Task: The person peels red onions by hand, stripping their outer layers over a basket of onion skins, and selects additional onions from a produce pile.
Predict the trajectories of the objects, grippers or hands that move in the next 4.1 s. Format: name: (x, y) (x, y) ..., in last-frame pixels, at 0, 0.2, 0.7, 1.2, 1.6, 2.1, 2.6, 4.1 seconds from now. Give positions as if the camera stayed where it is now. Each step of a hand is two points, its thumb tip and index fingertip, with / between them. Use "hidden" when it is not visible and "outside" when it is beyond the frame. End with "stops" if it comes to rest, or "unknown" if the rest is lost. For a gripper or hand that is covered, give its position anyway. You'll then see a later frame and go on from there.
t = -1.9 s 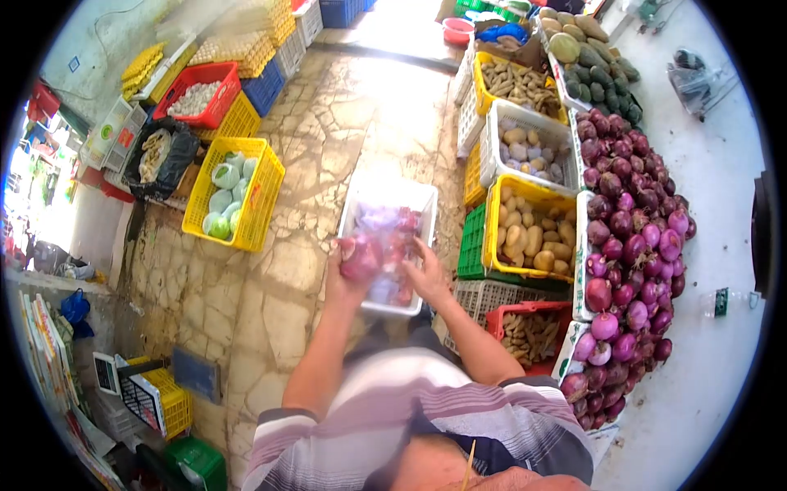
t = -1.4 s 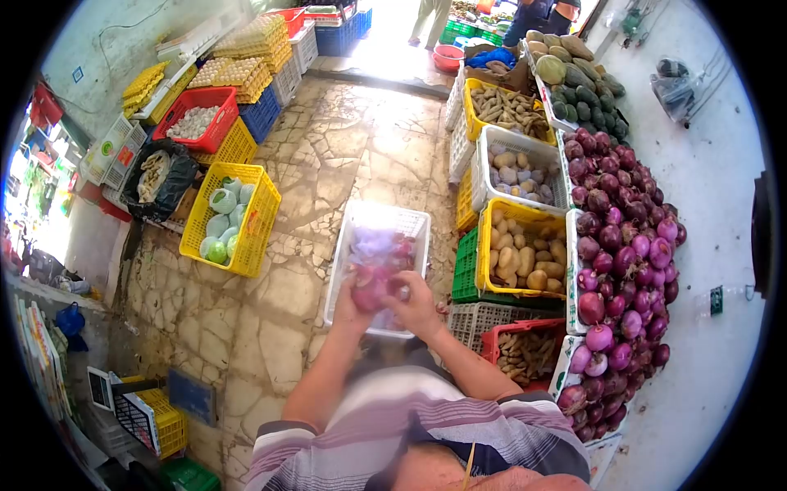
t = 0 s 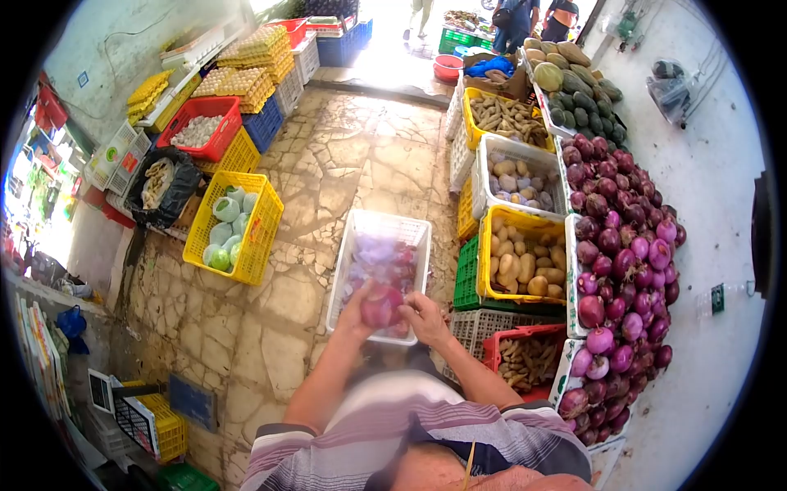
red onion: (380, 306) (377, 301) (376, 297) (389, 318) (386, 318) (365, 295) (374, 293) (386, 299)
left hand: (369, 282)/(382, 282) (362, 279)/(374, 276) (354, 279)/(370, 275) (385, 303)/(397, 297) (378, 304)/(392, 295) (343, 279)/(355, 273) (358, 281)/(362, 274) (365, 285)/(365, 282)
right hand: (401, 307)/(407, 308) (401, 310)/(404, 311) (398, 306)/(397, 292) (402, 297)/(403, 285) (412, 286)/(409, 276) (402, 294)/(402, 279) (389, 299)/(395, 287) (407, 295)/(411, 287)

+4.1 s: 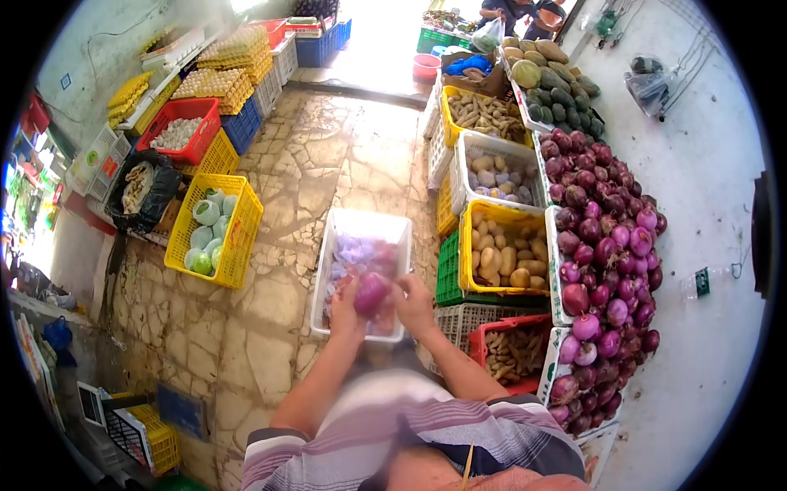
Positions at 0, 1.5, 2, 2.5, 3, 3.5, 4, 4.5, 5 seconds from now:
red onion: (371, 293) (375, 295) (380, 299) (364, 288) (349, 286) (357, 287) (359, 285) (364, 285) (379, 288)
left hand: (351, 280)/(349, 277) (355, 278)/(364, 276) (362, 282)/(373, 277) (343, 276)/(362, 269) (327, 280)/(348, 268) (337, 280)/(360, 270) (339, 281)/(359, 271) (341, 282)/(346, 271) (361, 281)/(368, 272)
right hand: (393, 288)/(396, 280) (392, 276)/(388, 278) (406, 269)/(403, 271) (395, 281)/(393, 275) (377, 290)/(375, 281) (381, 289)/(382, 279) (380, 288)/(381, 280) (371, 297)/(379, 270) (381, 301)/(387, 267)

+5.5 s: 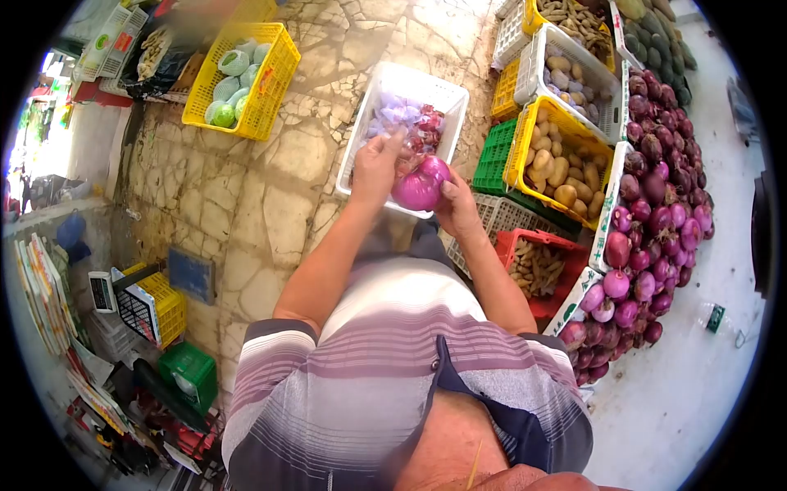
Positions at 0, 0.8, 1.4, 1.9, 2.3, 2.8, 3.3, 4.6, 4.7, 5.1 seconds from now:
red onion: (421, 184) (431, 169) (407, 163) (413, 166) (416, 164) (413, 159) (413, 153) (417, 162) (418, 162) (422, 169)
left hand: (402, 142)/(405, 144) (417, 156)/(426, 147) (383, 142)/(418, 141) (385, 143)/(417, 140) (392, 150)/(419, 141) (383, 143)/(414, 135) (383, 143)/(409, 132) (386, 149)/(410, 139) (389, 150)/(411, 141) (395, 150)/(420, 144)
right hand: (445, 183)/(428, 159) (419, 190)/(451, 146) (436, 180)/(441, 169) (440, 181)/(441, 173) (449, 178)/(447, 168) (443, 176)/(449, 163) (441, 172)/(442, 170) (451, 166)/(450, 161) stops

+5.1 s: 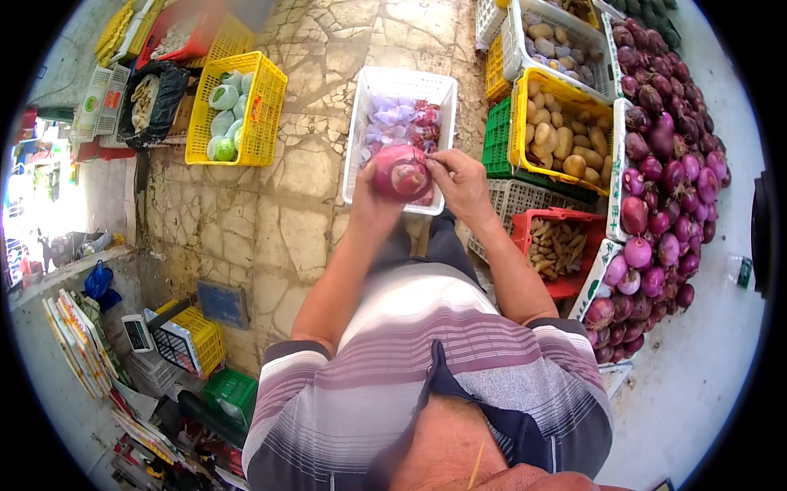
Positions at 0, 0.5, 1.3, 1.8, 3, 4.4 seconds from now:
red onion: (401, 173) (402, 177) (407, 179) (396, 176) (395, 175) (385, 164)
left hand: (370, 160)/(396, 148) (375, 163)/(399, 152) (378, 166)/(401, 155) (365, 164)/(395, 152) (361, 168)/(387, 153) (350, 161)/(376, 142)
right hand: (431, 165)/(431, 157) (431, 165)/(431, 159) (441, 158)/(440, 159) (431, 167)/(430, 164) (437, 164)/(437, 165) (417, 178)/(419, 169)

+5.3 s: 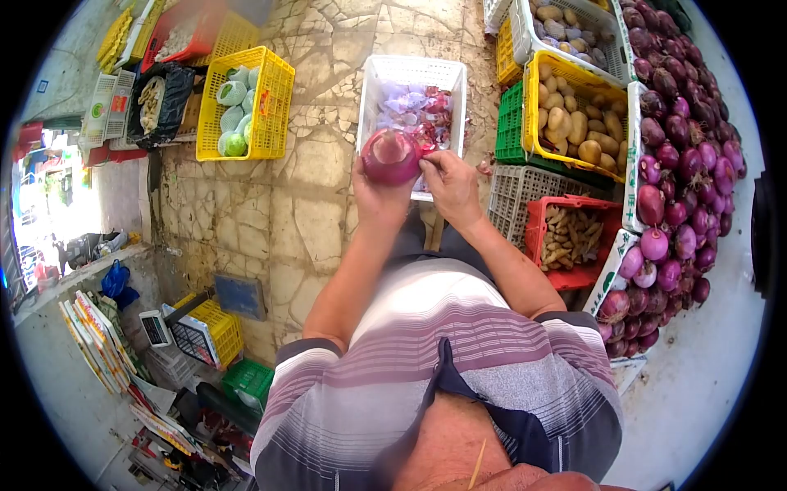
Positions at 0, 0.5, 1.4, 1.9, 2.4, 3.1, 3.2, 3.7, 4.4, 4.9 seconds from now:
red onion: (391, 157) (390, 156) (378, 149) (375, 152) (382, 166) (400, 183) (399, 179) (408, 176) (411, 178) (416, 182)
left hand: (357, 156)/(383, 136) (366, 150)/(381, 133) (342, 151)/(367, 128) (337, 151)/(370, 124) (348, 151)/(376, 137) (377, 158)/(407, 153) (377, 153)/(405, 147) (381, 150)/(397, 147) (383, 150)/(397, 148) (391, 151)/(407, 152)
right hand: (425, 166)/(427, 161) (426, 159)/(429, 157) (436, 148)/(433, 152) (414, 145)/(412, 137) (419, 149)/(415, 138) (417, 141)/(417, 144) (424, 138)/(417, 139) (423, 174)/(414, 150) (423, 168)/(415, 149) (428, 148)/(423, 151)

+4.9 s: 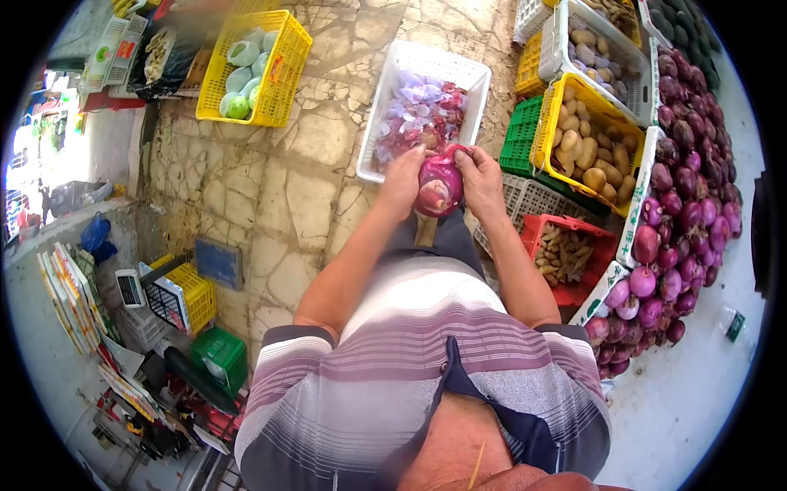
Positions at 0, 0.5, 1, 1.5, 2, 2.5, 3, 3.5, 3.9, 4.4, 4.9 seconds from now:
red onion: (438, 184) (434, 184) (435, 187) (423, 179) (435, 186) (422, 185) (411, 165) (431, 166) (439, 165) (436, 166) (452, 169)
left hand: (418, 148)/(434, 152) (418, 151)/(426, 149) (426, 156)/(431, 155) (398, 147)/(413, 146) (427, 161)/(436, 155) (408, 156)/(427, 156) (378, 147)/(398, 145) (423, 143)/(425, 144) (434, 145)/(439, 141) (420, 136)/(433, 139) (437, 133)/(451, 138)
right hand: (457, 152)/(450, 153) (456, 156)/(452, 151) (450, 162)/(448, 162) (460, 150)/(452, 154) (452, 159)/(453, 165) (470, 135)/(464, 143) (435, 132)/(425, 129) (445, 146)/(438, 147) (459, 142)/(448, 145) (450, 149)/(440, 141) (480, 181)/(483, 162)

